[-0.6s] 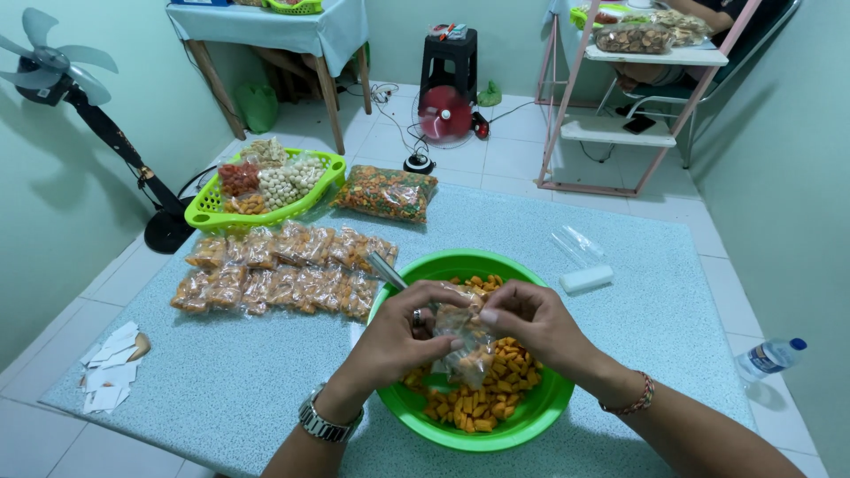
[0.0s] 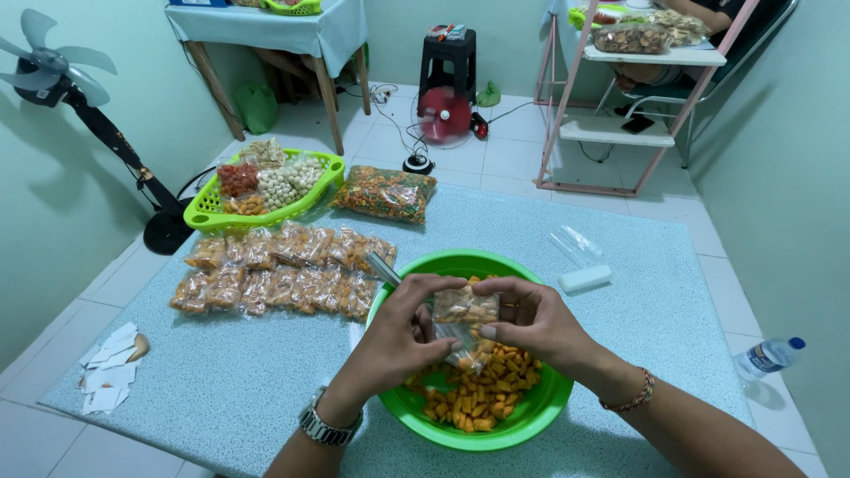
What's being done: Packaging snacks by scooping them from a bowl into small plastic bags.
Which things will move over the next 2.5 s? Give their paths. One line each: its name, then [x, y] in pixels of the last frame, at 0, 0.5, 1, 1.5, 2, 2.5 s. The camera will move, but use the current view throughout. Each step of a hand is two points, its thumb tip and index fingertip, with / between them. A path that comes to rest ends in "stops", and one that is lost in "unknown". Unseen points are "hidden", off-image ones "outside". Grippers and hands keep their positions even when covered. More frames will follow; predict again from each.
left hand: [458, 345]/[465, 283] [456, 316]/[451, 281] [450, 305]/[454, 288] [452, 314]/[453, 300] [443, 307]/[449, 279] [441, 322]/[437, 293]
right hand: [482, 331]/[473, 291] [481, 313]/[462, 298] [478, 346]/[469, 328] [477, 332]/[478, 325] [478, 336]/[471, 312] [478, 345]/[468, 296]

